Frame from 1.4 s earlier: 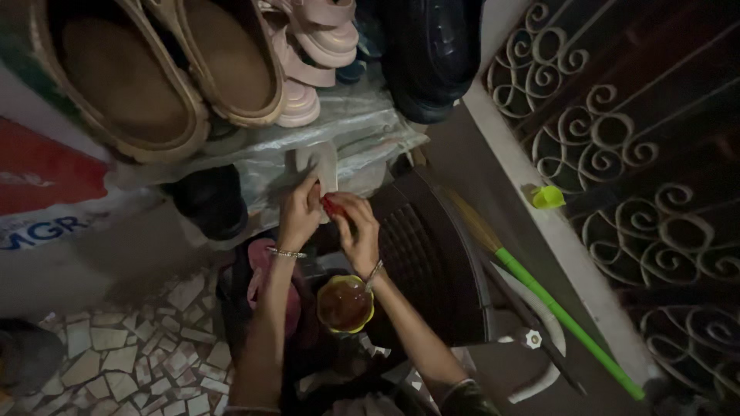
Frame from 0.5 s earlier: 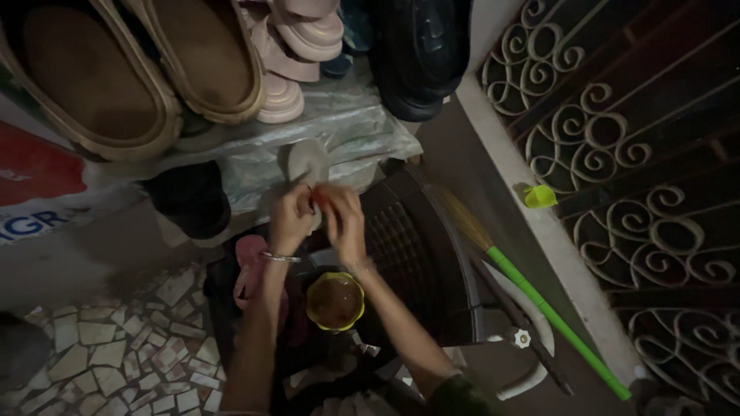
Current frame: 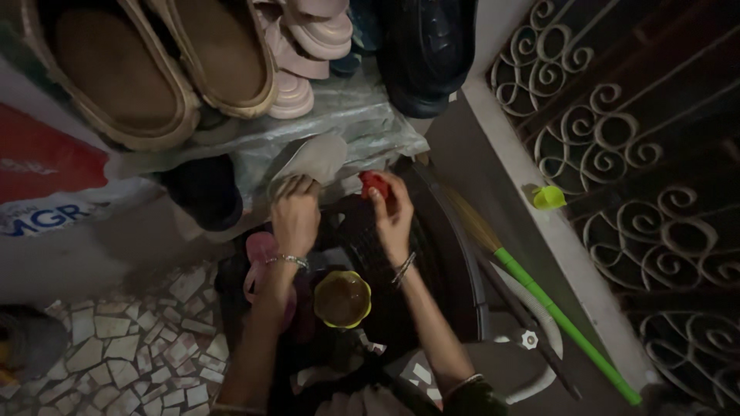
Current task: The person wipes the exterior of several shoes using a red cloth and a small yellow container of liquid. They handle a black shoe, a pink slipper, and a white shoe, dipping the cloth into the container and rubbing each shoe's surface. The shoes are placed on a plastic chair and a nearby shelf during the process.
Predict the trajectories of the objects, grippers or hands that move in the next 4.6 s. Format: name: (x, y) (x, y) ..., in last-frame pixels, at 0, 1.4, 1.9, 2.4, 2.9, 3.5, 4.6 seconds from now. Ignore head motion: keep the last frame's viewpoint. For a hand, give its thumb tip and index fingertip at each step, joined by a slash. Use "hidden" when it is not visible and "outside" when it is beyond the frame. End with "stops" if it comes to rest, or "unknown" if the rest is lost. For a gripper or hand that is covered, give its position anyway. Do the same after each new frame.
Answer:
small white shoe: (310, 164) (307, 172) (302, 170) (293, 186) (307, 181) (302, 183) (309, 179)
red cloth: (372, 184) (336, 157) (326, 166) (318, 172) (329, 172) (318, 182) (330, 175)
left hand: (318, 195)/(317, 188) (305, 187)/(302, 187) (303, 190)/(305, 188) (303, 206)/(308, 188) (299, 203)/(307, 176) (298, 200)/(308, 184) (301, 205)/(310, 187)
right hand: (372, 190)/(375, 178) (335, 166)/(339, 152) (328, 170)/(334, 155) (323, 181)/(319, 164) (333, 190)/(325, 169) (325, 191)/(321, 175) (331, 181)/(337, 164)

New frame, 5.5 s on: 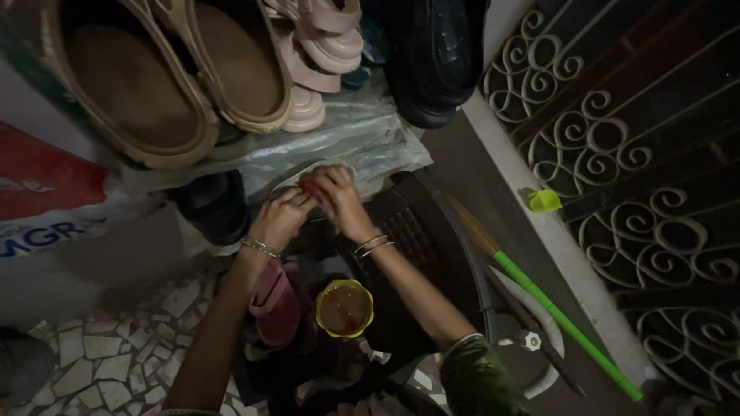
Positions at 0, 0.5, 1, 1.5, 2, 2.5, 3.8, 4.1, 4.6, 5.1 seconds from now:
small white shoe: (312, 185) (303, 184) (310, 199) (311, 198) (307, 191) (306, 186) (311, 182) (303, 182) (301, 185) (292, 184)
red cloth: (310, 186) (316, 185) (320, 173) (322, 179) (333, 177) (327, 175) (336, 172) (331, 175) (322, 182) (306, 167)
left hand: (302, 216)/(316, 199) (301, 224)/(317, 202) (304, 221)/(315, 204) (306, 221)/(315, 205) (303, 216)/(314, 202) (305, 212)/(317, 195) (305, 205)/(308, 172) (303, 207)/(286, 178) (297, 207)/(283, 170) (295, 206)/(255, 178)
right hand: (320, 192)/(313, 174) (326, 202)/(312, 185) (333, 185)/(315, 174) (327, 186)/(313, 174) (338, 196)/(323, 185) (336, 188)/(319, 178) (340, 177)/(346, 158) (336, 183)/(337, 161) (322, 184)/(324, 166) (317, 180)/(307, 162)

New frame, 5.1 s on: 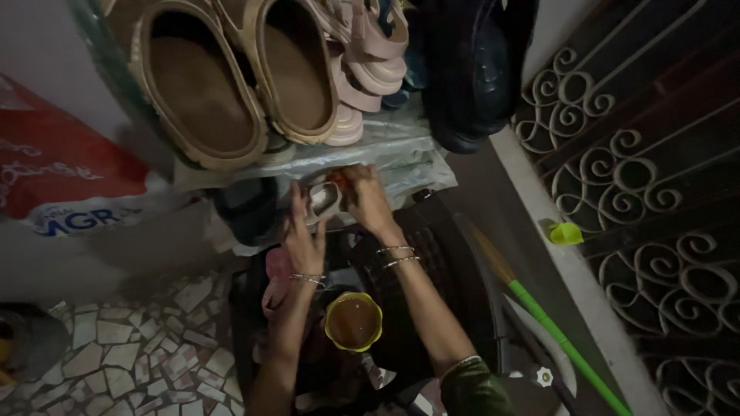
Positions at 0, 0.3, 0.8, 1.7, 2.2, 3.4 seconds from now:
small white shoe: (325, 195) (329, 199) (335, 199) (327, 202) (331, 197) (342, 195)
red cloth: (339, 179) (344, 186) (361, 181) (338, 175) (350, 181) (395, 197)
left hand: (325, 216)/(292, 187) (322, 221)/(300, 188) (319, 223)/(308, 187) (323, 221)/(279, 186) (325, 218)/(285, 183) (330, 218)/(317, 182)
right hand: (348, 193)/(340, 174) (353, 205)/(340, 184) (368, 196)/(356, 179) (339, 182)/(341, 166) (356, 201)/(342, 183) (396, 201)/(400, 184)

